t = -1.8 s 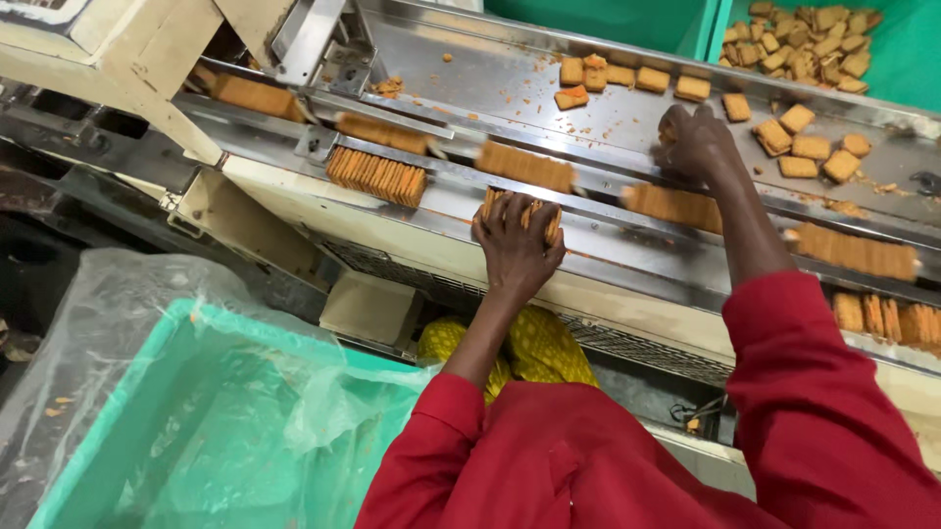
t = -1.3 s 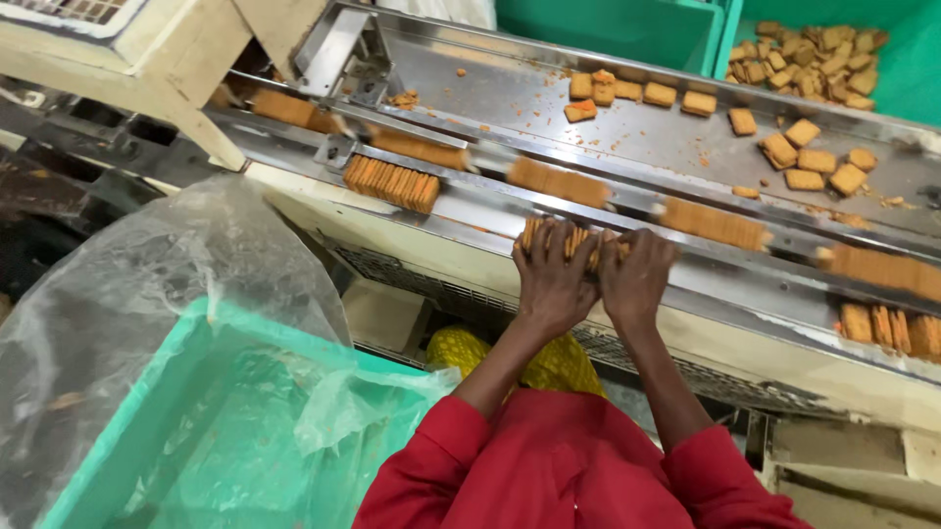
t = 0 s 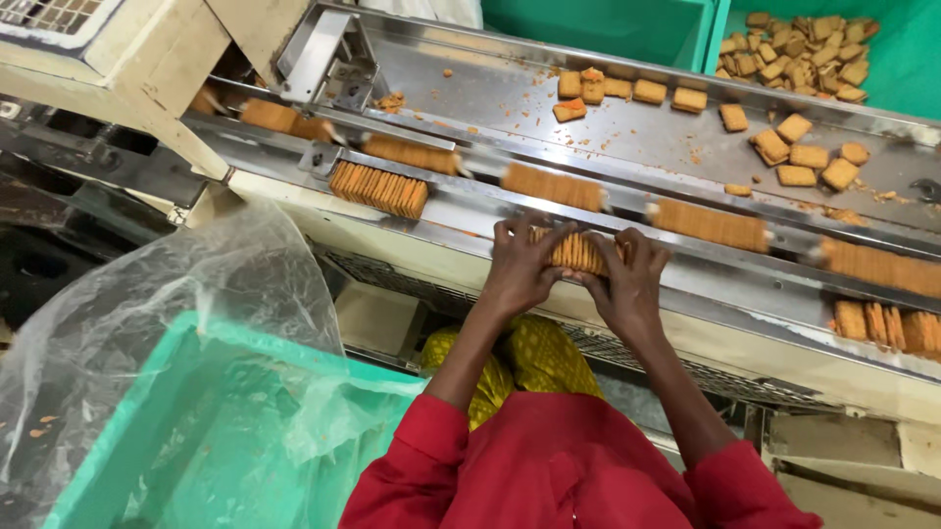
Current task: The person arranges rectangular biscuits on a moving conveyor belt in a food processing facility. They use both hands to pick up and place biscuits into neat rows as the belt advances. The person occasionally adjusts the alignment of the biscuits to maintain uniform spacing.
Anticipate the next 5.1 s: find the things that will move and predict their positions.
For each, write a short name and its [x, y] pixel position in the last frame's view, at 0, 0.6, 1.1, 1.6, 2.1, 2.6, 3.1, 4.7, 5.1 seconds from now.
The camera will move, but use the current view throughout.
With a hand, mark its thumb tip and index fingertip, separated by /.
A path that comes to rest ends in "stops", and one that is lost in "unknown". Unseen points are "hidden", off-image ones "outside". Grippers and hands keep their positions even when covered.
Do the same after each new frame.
row of upright biscuits: [576, 251] [660, 135] [577, 250] [590, 243] [621, 259] [697, 268] [702, 268] [720, 268] [716, 265]
left hand: [563, 270]/[565, 221] [608, 158]/[615, 106] [575, 270]/[535, 205] [572, 259]/[548, 206] [608, 277]/[586, 236] [444, 197]/[366, 177] [433, 190]/[356, 165] [333, 480]/[278, 495] [387, 415]/[363, 412]
right hand: [581, 275]/[593, 232] [681, 169]/[712, 125] [587, 275]/[604, 233] [593, 268]/[605, 230] [586, 271]/[623, 240] [654, 274]/[713, 257] [653, 270]/[717, 251] [671, 274]/[736, 258] [672, 273]/[736, 257]

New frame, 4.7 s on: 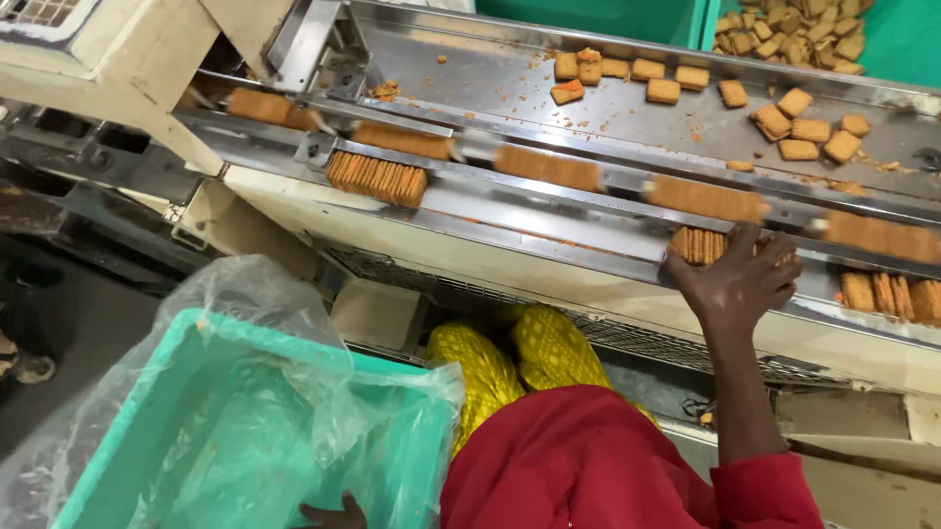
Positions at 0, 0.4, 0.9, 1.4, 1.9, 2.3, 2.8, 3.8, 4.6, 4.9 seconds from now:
row of upright biscuits: [716, 247] [712, 244] [715, 248] [673, 242] [583, 228] [515, 219] stops
left hand: [336, 480]/[281, 498] [388, 412]/[363, 410] [419, 393]/[411, 396] [393, 366]/[390, 378] [554, 233]/[543, 206] [562, 245]/[544, 209] [567, 239]/[544, 205] stops
right hand: [667, 255]/[732, 236] [668, 254]/[732, 235] [671, 261]/[738, 241] [628, 247]/[689, 228] [570, 249]/[601, 217] [567, 135]/[574, 137] [612, 118]/[605, 84] [590, 84]/[589, 66] [611, 113]/[600, 79] [646, 72]/[645, 58]

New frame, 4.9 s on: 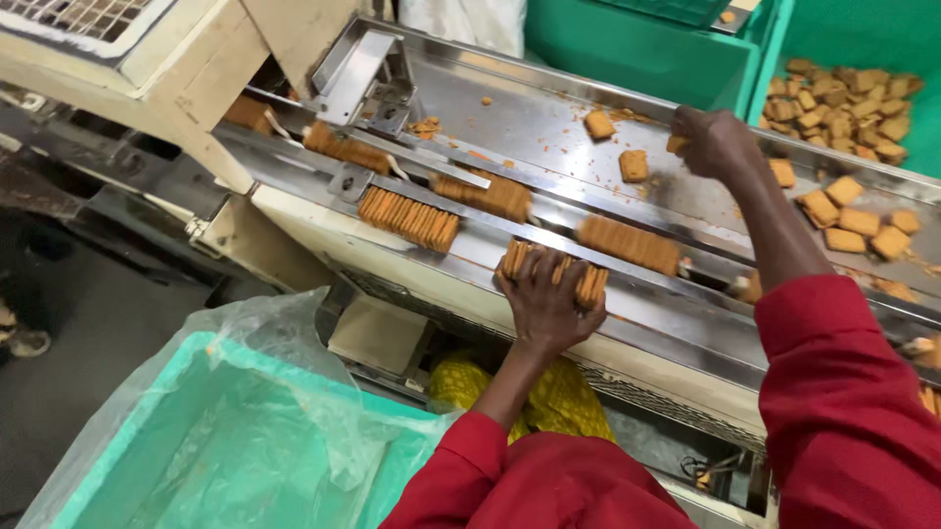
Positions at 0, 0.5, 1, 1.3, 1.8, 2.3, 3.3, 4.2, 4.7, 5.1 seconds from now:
short row of overlapping biscuits: hidden hidden hidden hidden hidden [739, 164] [702, 180] [705, 188] [693, 200] [657, 196]
right hand: [695, 136]/[696, 122] [615, 134]/[628, 116] [587, 154]/[591, 151] [674, 153]/[674, 139] [699, 134]/[702, 115] [738, 174]/[732, 138] [702, 192]/[693, 165] [697, 220]/[694, 172] [679, 173]/[676, 177] [641, 184]/[671, 166]

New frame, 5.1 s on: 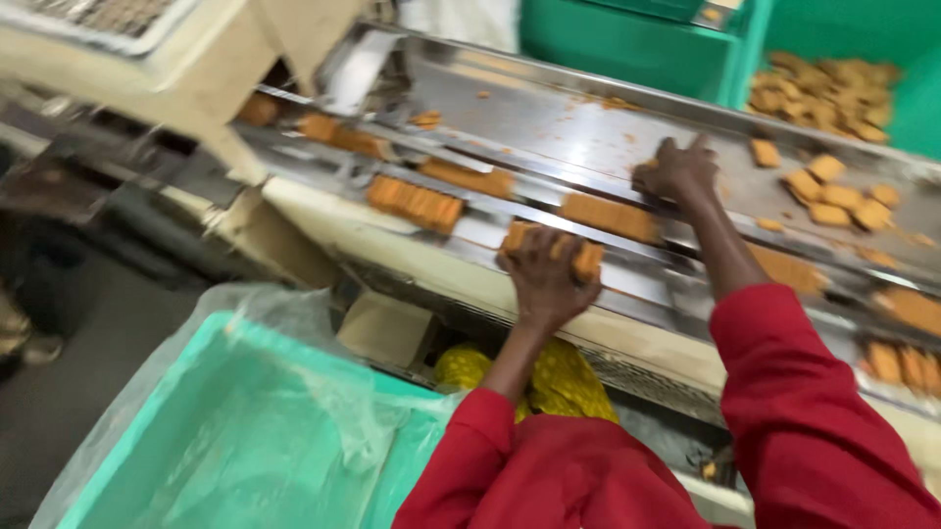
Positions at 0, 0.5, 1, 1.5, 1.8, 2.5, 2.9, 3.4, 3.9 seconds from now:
handful of loose biscuits: [840, 195] [840, 195] [817, 199] [799, 203] [824, 195] [829, 166] [762, 178] [844, 165] [874, 125]
right hand: [632, 167]/[660, 149] [607, 176]/[636, 140] [776, 186]/[811, 171] [783, 196]/[820, 159] [799, 205]/[835, 182] [814, 179]/[836, 161] [766, 191]/[767, 151] [827, 185]/[838, 162] [855, 154]/[868, 124]

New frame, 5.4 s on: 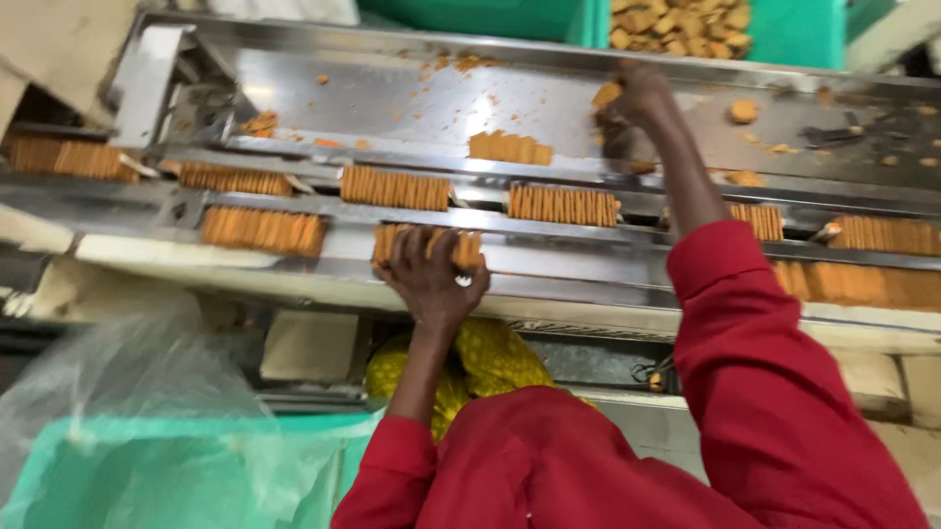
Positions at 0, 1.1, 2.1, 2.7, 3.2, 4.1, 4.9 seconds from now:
row of upright biscuits: [426, 247] [432, 245] [423, 247] [430, 245] [435, 241] [471, 244] [470, 250]
left hand: [478, 258]/[454, 236] [484, 257]/[456, 232] [474, 261]/[450, 235] [481, 258]/[453, 234] [487, 258]/[460, 230] [515, 275]/[497, 238] [466, 263]/[406, 231]
right hand: [607, 111]/[615, 78] [518, 103]/[518, 78] [663, 162]/[670, 128] [714, 112]/[722, 101] [678, 94]/[672, 102] [503, 269]/[508, 239] [487, 276]/[530, 225]

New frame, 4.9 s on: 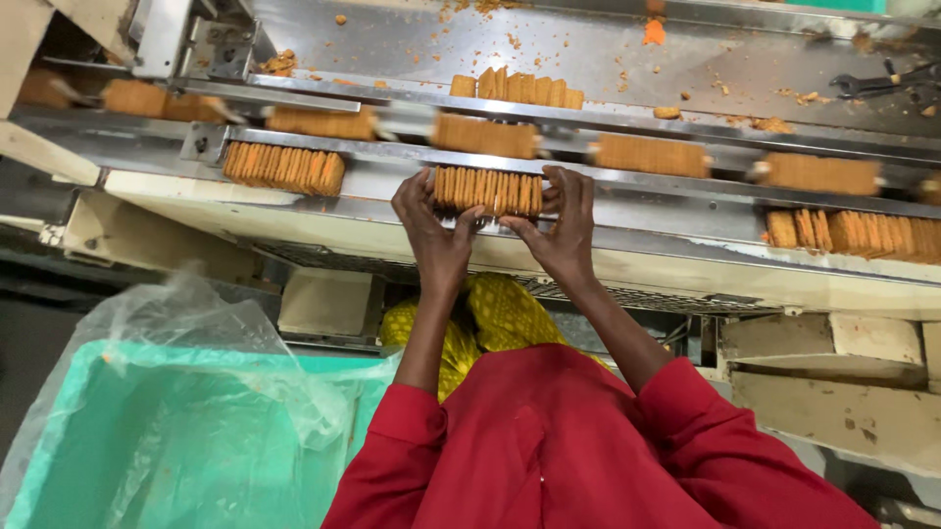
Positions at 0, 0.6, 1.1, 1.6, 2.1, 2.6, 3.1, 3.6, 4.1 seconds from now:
row of upright biscuits: [487, 191] [489, 191] [491, 195] [451, 187] [435, 180] [442, 183] stops
left hand: [482, 204]/[424, 169] [488, 208]/[434, 177] [481, 213]/[430, 176] [495, 198]/[440, 172] [488, 196]/[404, 153] [496, 203]/[402, 158] stops
right hand: [503, 220]/[548, 166] [508, 211]/[547, 170] [514, 212]/[542, 176] [515, 167]/[514, 152] [569, 183]/[607, 141] [587, 177]/[633, 136] [648, 166]/[701, 131] [519, 170]/[541, 120] [560, 177]/[600, 130]

